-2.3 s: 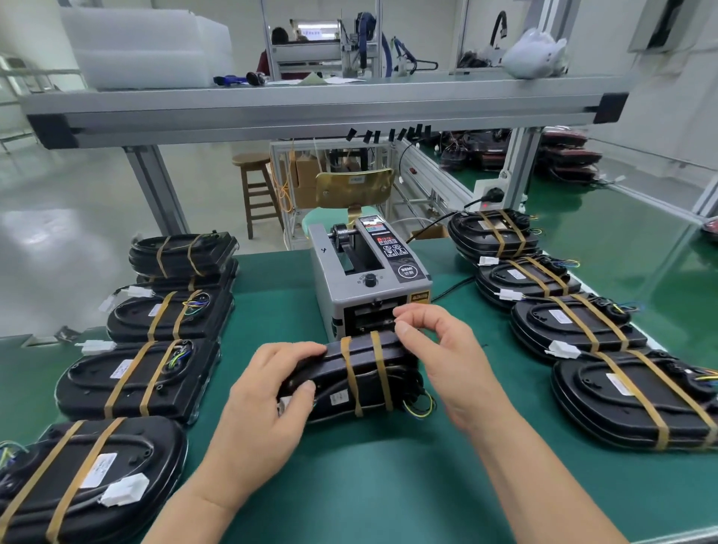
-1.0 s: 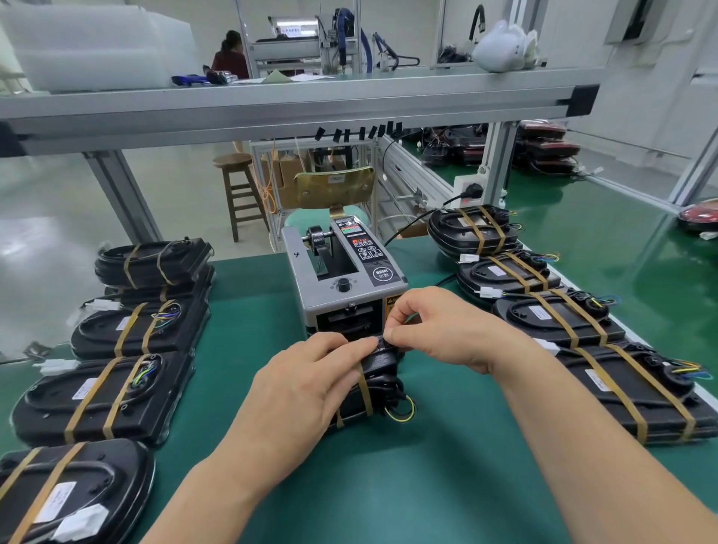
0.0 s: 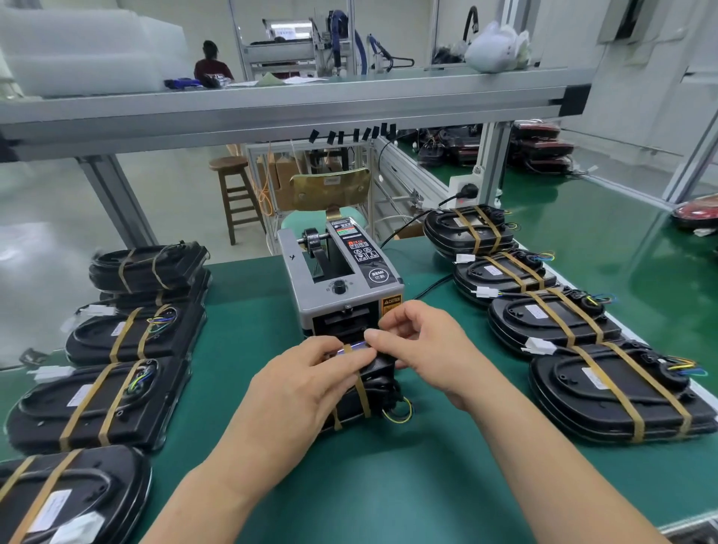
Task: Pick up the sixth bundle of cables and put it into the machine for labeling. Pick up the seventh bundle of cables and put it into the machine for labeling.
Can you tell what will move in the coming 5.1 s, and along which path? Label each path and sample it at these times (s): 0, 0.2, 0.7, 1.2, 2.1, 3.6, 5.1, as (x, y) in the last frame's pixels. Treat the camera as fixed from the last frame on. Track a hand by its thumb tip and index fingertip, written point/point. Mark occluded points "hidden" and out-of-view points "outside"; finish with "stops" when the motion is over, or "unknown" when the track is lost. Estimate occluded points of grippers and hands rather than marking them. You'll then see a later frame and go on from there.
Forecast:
black lamp unit with cable and tan bands: (350, 385) (349, 383) (344, 382) (325, 386) (222, 343) (163, 310) (149, 302)
left hand: (353, 374)/(372, 352) (350, 369)/(365, 348) (353, 373)/(350, 343) (300, 424)/(268, 369) (123, 333)/(112, 322) (61, 294)/(70, 320) (305, 256)/(320, 252)
right hand: (361, 335)/(376, 332) (380, 319)/(377, 329) (370, 402)/(367, 354) (366, 403)/(371, 360) (206, 410)/(227, 362) (134, 278)/(168, 310) (310, 269)/(297, 256)

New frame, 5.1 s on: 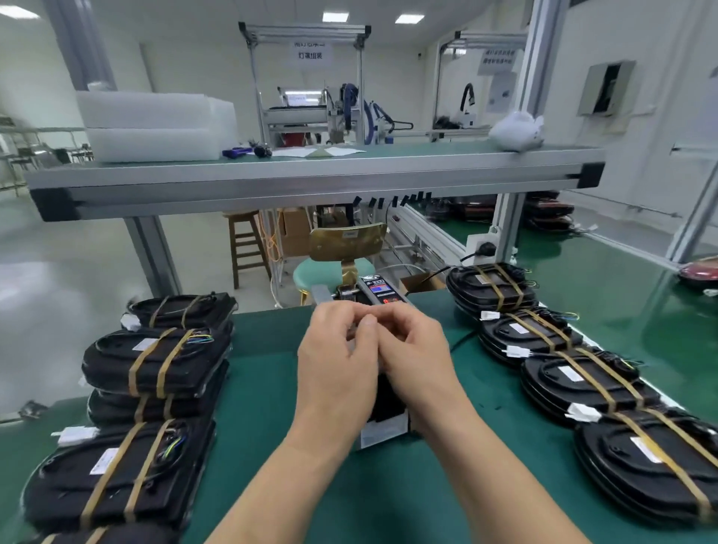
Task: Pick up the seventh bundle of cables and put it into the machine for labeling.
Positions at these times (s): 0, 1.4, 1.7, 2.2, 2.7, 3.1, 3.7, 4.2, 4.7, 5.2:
black lamp unit with cable and tan bands: (588, 382) (588, 382) (588, 382) (597, 384) (600, 375) (560, 392) (484, 444) (368, 476) (349, 472) (356, 465)
left hand: (365, 320)/(380, 316) (514, 430)/(505, 407) (511, 429)/(505, 402) (512, 431)/(506, 403) (510, 416)/(503, 401) (487, 350)/(515, 372) (449, 420)/(436, 400) (340, 483)/(353, 419) (323, 501)/(323, 403) (370, 423)/(347, 391)
right hand: (365, 330)/(353, 318) (556, 307)/(567, 295) (522, 351)/(554, 352) (524, 406)/(541, 343) (529, 374)/(543, 311) (488, 374)/(514, 311) (401, 477)/(446, 385) (396, 443)/(393, 382) (384, 437)/(386, 398) (381, 438)/(385, 395)

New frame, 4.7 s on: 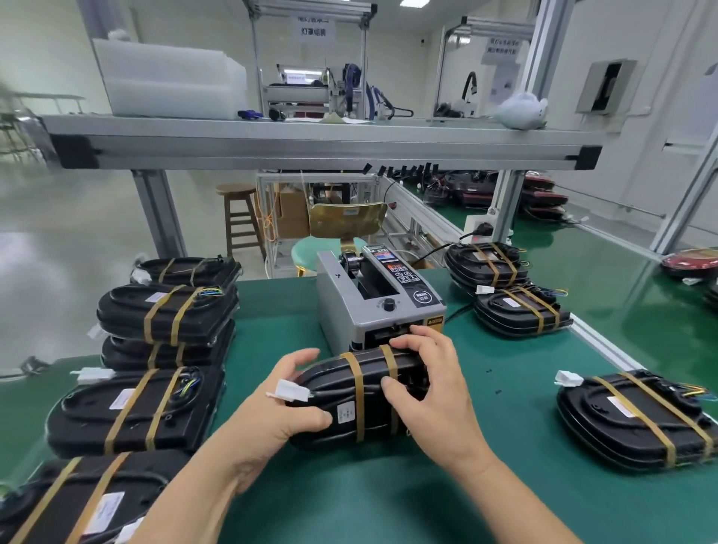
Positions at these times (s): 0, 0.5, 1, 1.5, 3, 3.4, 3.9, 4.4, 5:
black lamp unit with cable and tan bands: (359, 395) (365, 389) (367, 398) (363, 408) (373, 400) (372, 398) (378, 397) (381, 394) (384, 396)
left hand: (330, 429)/(329, 350) (375, 364)/(352, 340) (373, 392)/(360, 350) (374, 414)/(356, 375) (380, 382)/(402, 347) (379, 384)/(395, 352) (381, 381)/(413, 344) (376, 390)/(397, 358) (366, 392)/(392, 354)
right hand: (385, 381)/(388, 345) (383, 380)/(387, 342) (419, 337)/(417, 336) (411, 345)/(411, 345) (422, 354)/(420, 359) (413, 349)/(415, 354) (410, 358)/(414, 361) (404, 343)/(416, 345) (412, 375)/(400, 363)

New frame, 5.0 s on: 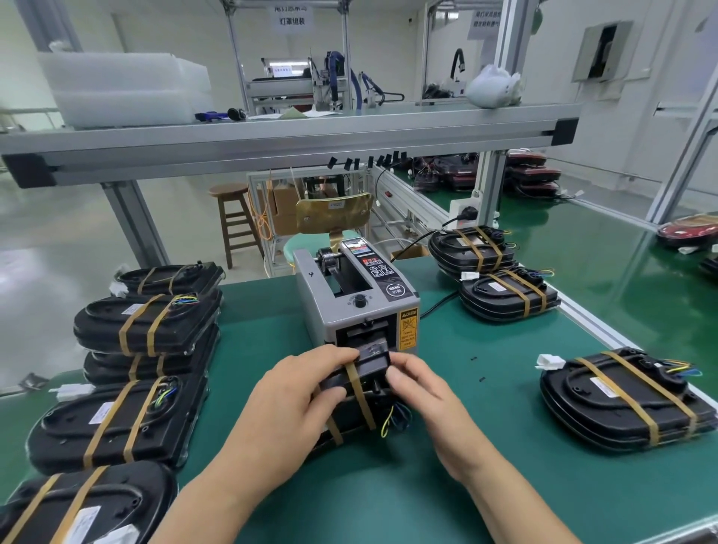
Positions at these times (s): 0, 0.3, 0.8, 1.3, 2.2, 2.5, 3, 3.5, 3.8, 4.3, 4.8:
black lamp unit with cable and tan bands: (344, 398) (348, 381) (330, 383) (319, 393) (342, 383) (347, 378) (345, 377) (346, 377) (346, 376) (341, 373) (358, 371)
left hand: (336, 392)/(358, 353) (334, 395)/(337, 328) (323, 392)/(323, 323) (277, 421)/(303, 366) (330, 392)/(329, 337) (341, 375)/(337, 322) (337, 373)/(346, 321) (339, 373)/(361, 330) (339, 372)/(357, 331) (330, 378)/(321, 329) (286, 385)/(289, 340)
right hand: (382, 373)/(374, 360) (359, 394)/(367, 345) (325, 407)/(354, 325) (386, 346)/(383, 345) (409, 311)/(415, 319) (368, 324)/(369, 332) (358, 328)/(358, 335) (358, 329)/(362, 338) (371, 316)/(385, 316) (397, 315)/(389, 313) (377, 390)/(378, 326)

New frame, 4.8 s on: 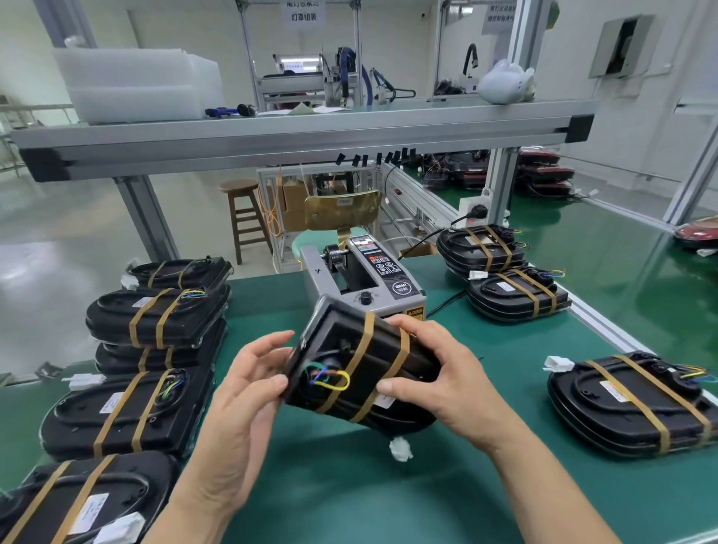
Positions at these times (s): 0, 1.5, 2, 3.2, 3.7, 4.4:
black lamp unit with cable and tan bands: (362, 368) (343, 409) (343, 403) (349, 403) (349, 402) (361, 397)
left hand: (290, 380)/(294, 335) (304, 439)/(295, 392) (315, 425)/(302, 376) (306, 390)/(319, 382) (304, 385)/(318, 387) (305, 370)/(326, 359)
right hand: (380, 388)/(382, 324) (377, 334)/(385, 348) (376, 330)/(380, 333) (315, 379)/(315, 397) (322, 372)/(338, 368) (418, 344)/(402, 346)

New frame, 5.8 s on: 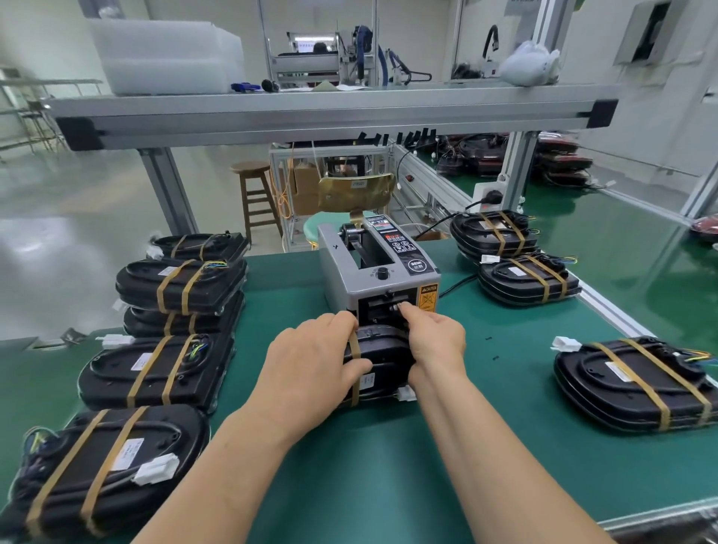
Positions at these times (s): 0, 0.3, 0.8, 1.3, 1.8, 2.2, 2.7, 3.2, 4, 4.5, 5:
black lamp unit with cable and tan bands: (361, 362) (358, 364) (358, 366) (358, 367) (361, 367) (359, 366) (370, 347) (341, 356) (342, 361) (346, 354) (349, 356)
left hand: (376, 351)/(357, 318) (370, 361)/(358, 326) (367, 371)/(361, 322) (362, 373)/(364, 336) (364, 370)/(358, 339) (374, 357)/(350, 314) (356, 361)/(362, 316) (364, 382)/(352, 334) (363, 381)/(350, 330) (359, 363)/(356, 322) (359, 362)/(365, 329)
right hand: (396, 306)/(399, 312) (378, 316)/(376, 318) (374, 321)/(372, 334) (376, 323)/(374, 335) (368, 311)/(393, 320) (374, 318)/(391, 318) (392, 360)/(401, 318) (407, 331)/(404, 320) (403, 310)/(401, 312) (369, 329)/(373, 342) (361, 331)/(368, 345)

